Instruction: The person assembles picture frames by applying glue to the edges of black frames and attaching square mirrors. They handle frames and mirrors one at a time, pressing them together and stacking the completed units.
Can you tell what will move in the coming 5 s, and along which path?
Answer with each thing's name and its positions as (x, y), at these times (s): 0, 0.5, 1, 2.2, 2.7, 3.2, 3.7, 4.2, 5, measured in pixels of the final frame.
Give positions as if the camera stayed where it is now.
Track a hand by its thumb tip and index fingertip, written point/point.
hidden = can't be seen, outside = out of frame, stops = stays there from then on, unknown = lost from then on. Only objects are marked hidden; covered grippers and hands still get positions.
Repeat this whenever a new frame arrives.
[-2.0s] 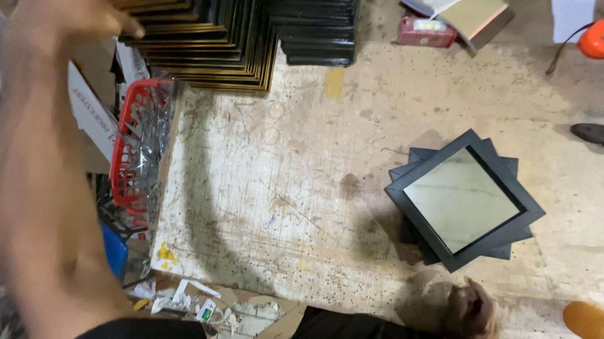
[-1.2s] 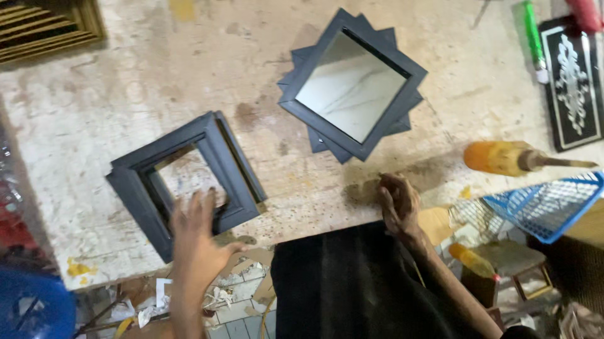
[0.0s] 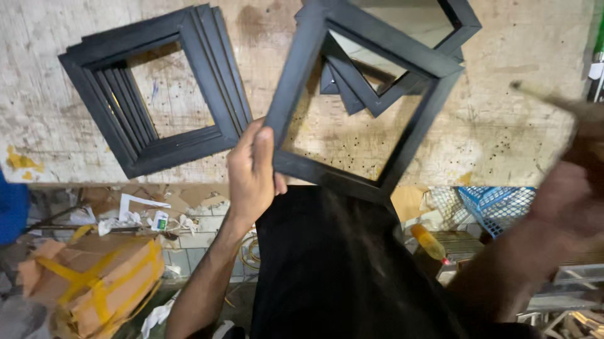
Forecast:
yellow glue bottle: (593, 127) (475, 165) (509, 156) (460, 235) outside (476, 218) (489, 287) (518, 209) (550, 198)
black square frame: (363, 99) (384, 110) (376, 125) (341, 45) (373, 60) (387, 42) (393, 39) (450, 85) (411, 63)
left hand: (264, 133)/(278, 121) (292, 128)/(311, 116) (289, 138)/(309, 131) (261, 150)/(254, 120) (280, 98)/(294, 96) (299, 70)/(305, 89) (313, 67)/(312, 77) (351, 136)/(349, 109) (320, 127)/(319, 102)
right hand: outside (441, 200)/(486, 139) (480, 188)/(531, 134) (459, 231)/(496, 205) outside (494, 231)/(483, 212) (506, 307)/(510, 282) (527, 235)/(515, 192) (534, 193)/(566, 194)

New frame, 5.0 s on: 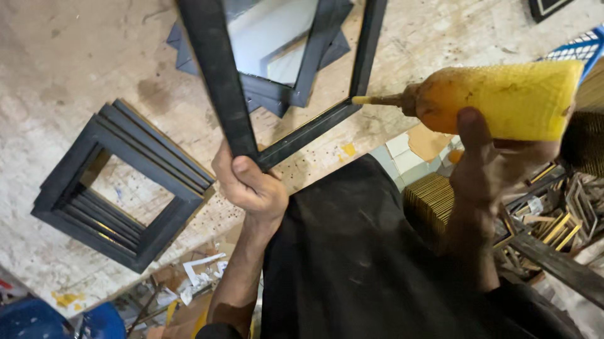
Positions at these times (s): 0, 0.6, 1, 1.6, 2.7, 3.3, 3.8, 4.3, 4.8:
yellow glue bottle: (491, 101) (481, 39) (472, 34) stops
black square frame: (288, 52) (248, 54) (256, 55) (211, 14) outside (53, 221) (113, 204) (125, 173) (236, 103)
left hand: (240, 159)/(235, 132) (179, 134)/(199, 133) (184, 130)/(207, 132) (147, 117)/(172, 111) outside/(52, 331) (75, 298)/(94, 280) (76, 243)/(73, 245) (161, 227)/(133, 230) (205, 170)/(215, 154)
right hand: (472, 106)/(511, 85) (493, 36)/(462, 27) (419, 200)/(378, 120) (431, 193)/(488, 117) (428, 166)/(433, 158) outside unknown

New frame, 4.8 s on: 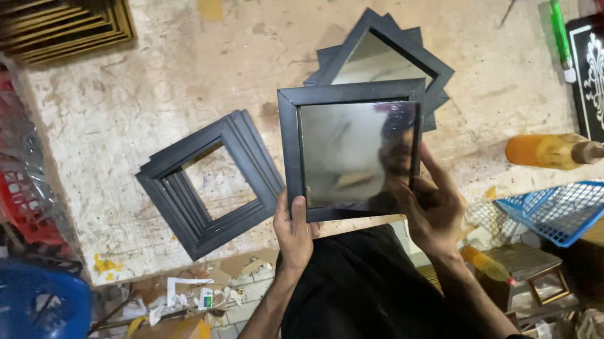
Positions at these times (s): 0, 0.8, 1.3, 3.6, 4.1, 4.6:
black square frame: (351, 151) (399, 157) (384, 102) (390, 98) stops
square mirror: (361, 155) (397, 159) (382, 103) (389, 99) stops
left hand: (296, 195)/(303, 185) (333, 185)/(331, 179) (337, 142)/(323, 128) outside outside outside
right hand: (397, 185)/(423, 144) (430, 162)/(456, 140) (424, 98)/(437, 80) outside unknown

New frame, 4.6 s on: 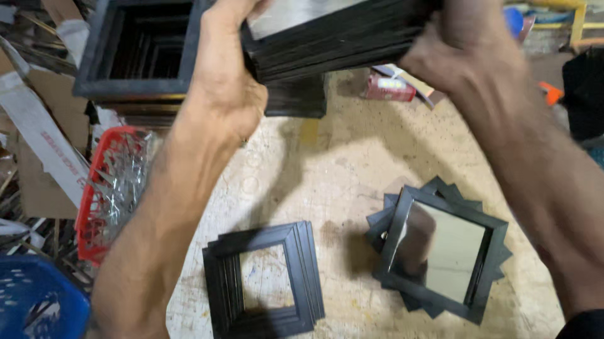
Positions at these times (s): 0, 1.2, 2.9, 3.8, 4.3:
black square frame: (441, 254) (441, 254) (441, 254) (432, 243) (467, 248)
stack of black framed mirrors: (438, 249) (438, 249) (438, 249) (424, 239) (468, 230)
square mirror: (440, 252) (440, 252) (440, 252) (430, 245) hidden
stack of square mirrors: (335, 33) (316, 166) (314, 175) stops
left hand: outside (300, 188)/(307, 184) (325, 294)/(299, 242) (396, 253)/(373, 241) (407, 250)/(393, 218)

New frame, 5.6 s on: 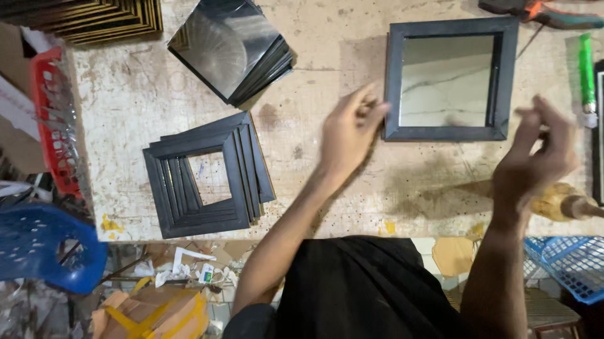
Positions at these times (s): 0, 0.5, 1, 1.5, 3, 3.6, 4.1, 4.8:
yellow glue bottle: (557, 202) (557, 202) (569, 216) (450, 265) (412, 251) (431, 294) (399, 328) (549, 206)
black square frame: (196, 184) (203, 180) (231, 167) (368, 170) (383, 185) (323, 150) (347, 155) (332, 171)
left hand: (383, 112)/(369, 90) (173, 206)/(153, 212) (186, 213)/(187, 212) (281, 188)/(298, 189) (287, 205)/(300, 211) (264, 223)/(267, 209) (278, 220)/(283, 211) (260, 173)/(249, 164)
right hand: (536, 128)/(532, 120) (566, 222)/(523, 187) outside/(599, 206) (494, 255)/(487, 228) (445, 287)/(478, 240) outside/(485, 298) outside/(435, 300) (551, 202)/(530, 184)

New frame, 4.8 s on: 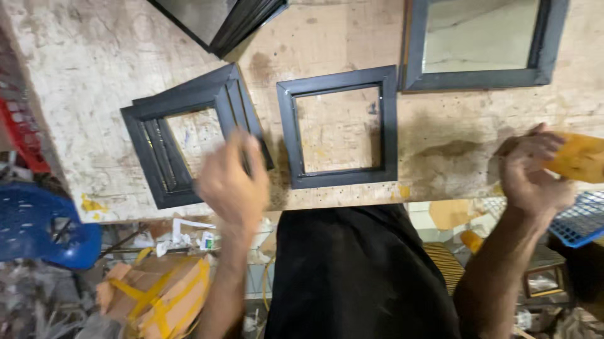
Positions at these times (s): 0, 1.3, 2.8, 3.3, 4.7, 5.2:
yellow glue bottle: (576, 156) (575, 154) (575, 154) (575, 154) (514, 202) (472, 188)
black square frame: (339, 128) (343, 129) (468, 7) (480, 30) stops
black square frame: (184, 146) (184, 146) (184, 146) (184, 146) (390, 137) (384, 143)
square mirror: (198, 14) (346, 128) (474, 7) (480, 32) stops
left hand: (255, 134)/(240, 124) (304, 166)/(296, 135) (400, 22)/outside (155, 138)/(120, 140) (301, 138)/(315, 131) (301, 144)/(318, 139)
right hand: (573, 152)/(554, 133) (378, 165)/(398, 126) (526, 44)/(553, 13) (476, 145)/(479, 136) (474, 214)/(529, 167) (440, 218)/(498, 157)

